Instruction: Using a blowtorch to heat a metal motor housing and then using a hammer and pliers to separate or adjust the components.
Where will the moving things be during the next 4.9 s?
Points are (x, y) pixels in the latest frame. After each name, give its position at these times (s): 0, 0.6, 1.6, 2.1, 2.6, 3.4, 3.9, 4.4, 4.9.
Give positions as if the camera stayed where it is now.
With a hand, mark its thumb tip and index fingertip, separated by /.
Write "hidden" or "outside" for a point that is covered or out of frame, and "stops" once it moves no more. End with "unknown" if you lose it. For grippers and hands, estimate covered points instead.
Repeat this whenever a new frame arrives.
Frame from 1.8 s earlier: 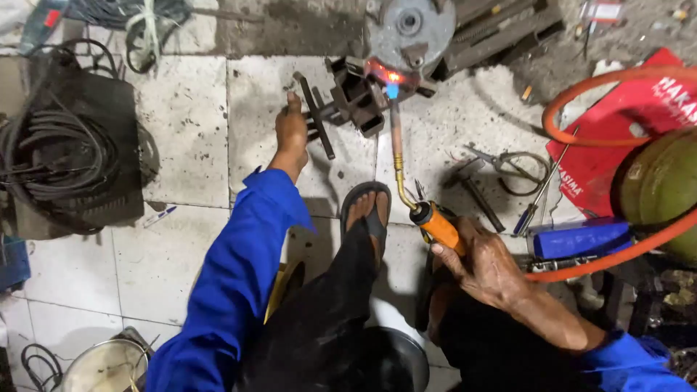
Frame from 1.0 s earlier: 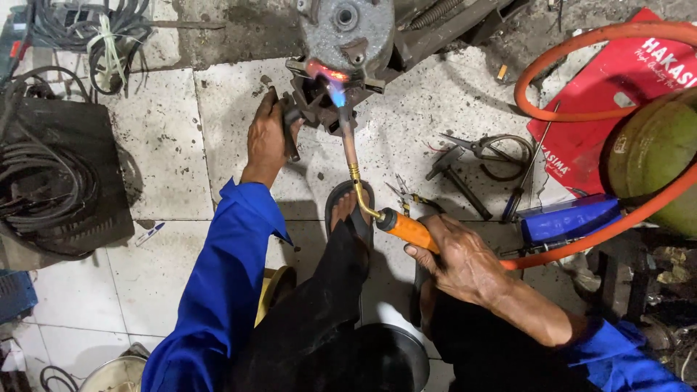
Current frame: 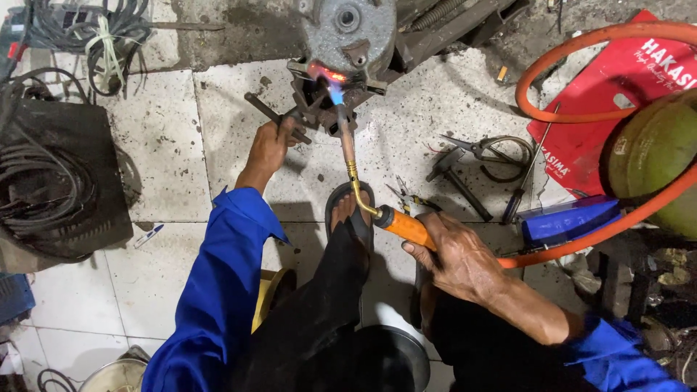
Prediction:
steel hammer: (455, 181) (455, 181) (455, 181) (453, 175) (444, 153) (441, 118) (457, 39) (420, 34) (396, 54)
left hand: (284, 123)/(290, 139) (288, 160)/(290, 166) (415, 251)/(420, 222) (414, 251)/(420, 225) (416, 255)/(422, 234) (415, 254)/(421, 233) (413, 255)/(422, 228) stops
right hand: (410, 246)/(419, 228) (412, 245)/(421, 228) (450, 227)/(452, 201) (459, 191)/(468, 185) (464, 170)/(472, 172) (457, 145)/(464, 125) (467, 74)/(460, 32) (449, 66)/(442, 24) (426, 94)/(426, 42)

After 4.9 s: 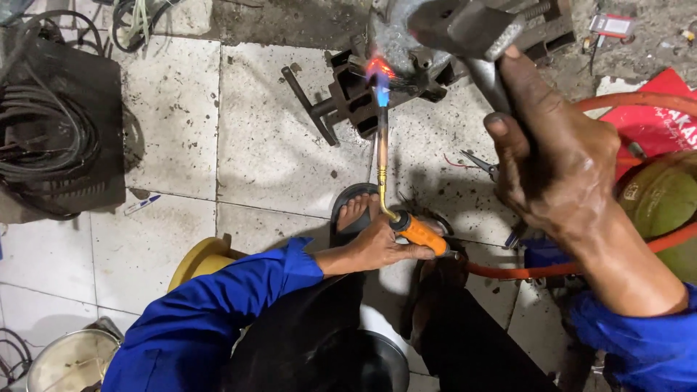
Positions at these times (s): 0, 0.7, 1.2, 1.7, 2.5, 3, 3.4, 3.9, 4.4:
steel hammer: (481, 60) (422, 51) (420, 54) (416, 53) (484, 42) (510, 92) (437, 165) (426, 142) (423, 29)
right hand: (498, 105)/(515, 54) (444, 90)/(444, 40) (463, 91)/(457, 45) (450, 90)/(439, 46) (504, 95)/(513, 44) (521, 131)/(535, 93) (489, 150)/(466, 157) (484, 137)/(452, 137) (458, 75)/(441, 34)

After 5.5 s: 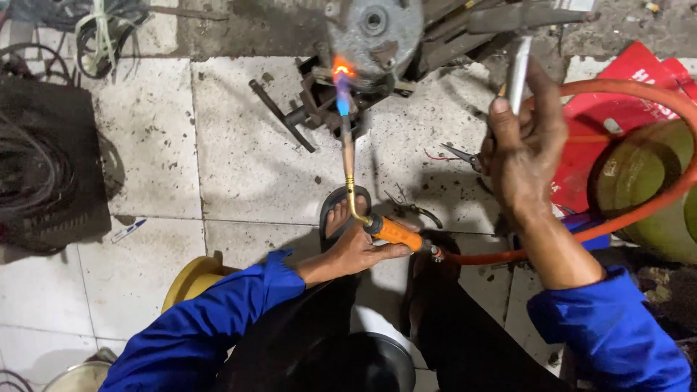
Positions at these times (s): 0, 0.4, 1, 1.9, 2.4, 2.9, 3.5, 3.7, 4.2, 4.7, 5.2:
orange-handled blowtorch: (394, 233) (398, 234) (399, 231) (269, 196) (262, 196) (282, 194) (282, 196) (279, 197) (284, 195) (281, 192) (278, 197)
steel hammer: (522, 47) (512, 60) (505, 59) (594, 51) outside outside (447, 29) (430, 66) (450, 45) (424, 47) outside
left hand: (405, 254)/(414, 229) (408, 253)/(417, 231) (408, 251)/(417, 232) (265, 198)/(290, 202) (257, 198)/(281, 217) (271, 194)/(303, 190) (275, 196)/(299, 203) (272, 196)/(296, 205) (273, 195)/(303, 199) (273, 194)/(300, 195) (271, 195)/(292, 205)
right hand: (498, 103)/(526, 59) (490, 112)/(517, 68) (490, 108)/(513, 64) (589, 110)/(575, 148) unknown

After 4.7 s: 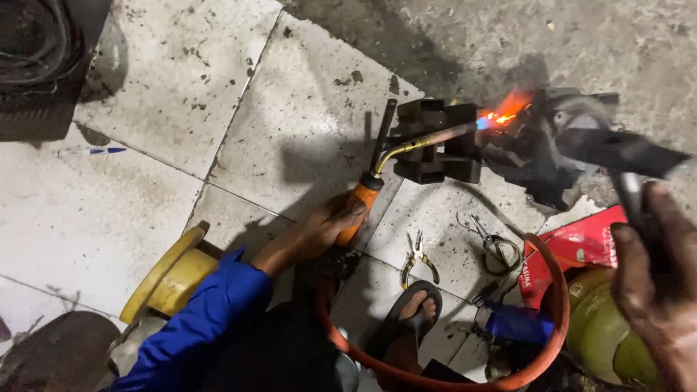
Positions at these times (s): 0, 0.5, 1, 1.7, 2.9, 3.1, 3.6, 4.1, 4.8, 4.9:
orange-handled blowtorch: (358, 205) (356, 210) (355, 210) (358, 205) (359, 220) (359, 218) (371, 230) (369, 230) (355, 220) (351, 220)
steel hammer: (626, 180) (691, 100) outside (676, 104) (483, 254) (458, 230) stops
yellow and black needle-nose pliers: (417, 255) (417, 255) (417, 255) (417, 255) (417, 255) (417, 255) (417, 255) (412, 243) (486, 216) (501, 223)
left hand: (361, 209)/(370, 214) (358, 209)/(360, 221) (357, 210)/(362, 221) (360, 209)/(362, 218) (360, 216)/(369, 231) (359, 215)/(368, 226) (370, 223)/(378, 234) (369, 225)/(380, 236) (355, 216)/(367, 229) (352, 216)/(364, 229)
right hand: (630, 234)/(663, 198) (674, 201)/(666, 188) outside (657, 163)/(686, 125) (499, 286)/(496, 280) (459, 255)/(455, 242) (396, 269)/(423, 246) (395, 274)/(421, 236) (462, 232)/(462, 229) (475, 252)/(498, 221)

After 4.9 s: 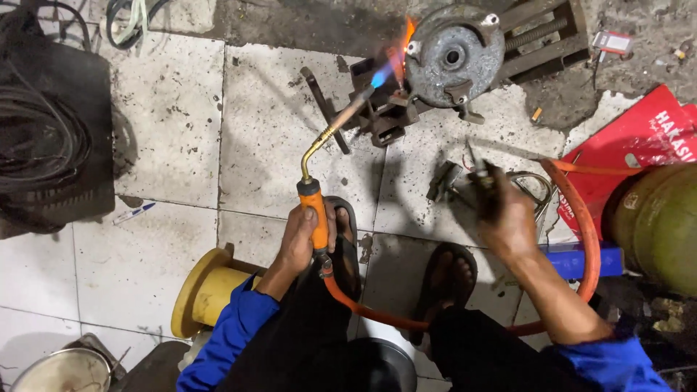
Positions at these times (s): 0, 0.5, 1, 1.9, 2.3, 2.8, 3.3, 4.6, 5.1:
yellow and black needle-nose pliers: (479, 171) (467, 191) (386, 162) (398, 140) (402, 147) (427, 145) (430, 148) (429, 149) (438, 140)
gray metal motor housing: (453, 60) (453, 60) (453, 60) (453, 60) (453, 60) (469, 59) (460, 59) (457, 60) (448, 51)
right hand: (463, 208)/(477, 169) (467, 224)/(459, 227) (383, 176)/(364, 166) (386, 150)/(378, 152) (385, 158)/(385, 163) (412, 169)/(412, 170) (421, 168)/(424, 172) (420, 173)/(421, 176) (434, 162)/(428, 166)

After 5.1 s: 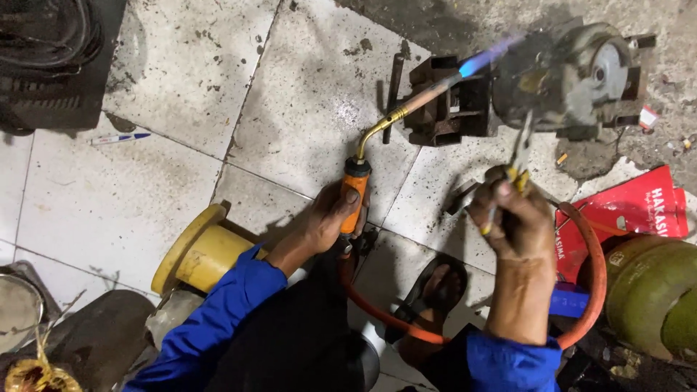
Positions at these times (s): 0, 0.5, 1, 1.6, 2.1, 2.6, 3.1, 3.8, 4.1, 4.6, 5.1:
orange-handled blowtorch: (353, 194) (349, 193) (341, 190) (338, 187) (338, 189) (339, 188) (332, 188) (339, 190) (340, 189) (349, 183) (351, 188)
yellow and black needle-nose pliers: (517, 166) (514, 164) (519, 177) (504, 175) (503, 174) (502, 176) (505, 172) (506, 170) (509, 171) (644, 200) (652, 205)
gray metal motor housing: (568, 78) (579, 61) (590, 71) (571, 72) (572, 76) (568, 76) (576, 66) (572, 70) (579, 69) (691, 63) outside
left hand: (354, 195)/(367, 208) (361, 216)/(368, 208) (341, 190)/(360, 199) (339, 184)/(358, 196) (335, 188)/(358, 195) (343, 189)/(359, 197) (331, 186)/(353, 198) (337, 186)/(356, 198) (340, 187)/(360, 200) (354, 189)/(367, 193) (351, 197)/(369, 199)
right hand: (503, 186)/(492, 186) (488, 185)/(482, 193) (490, 198)/(486, 199) (482, 194)/(480, 197) (478, 190)/(479, 195) (470, 196)/(474, 200) (472, 192)/(475, 192) (469, 196)/(473, 192) (473, 194)/(477, 191) (606, 243)/(598, 224) (626, 243)/(611, 225)

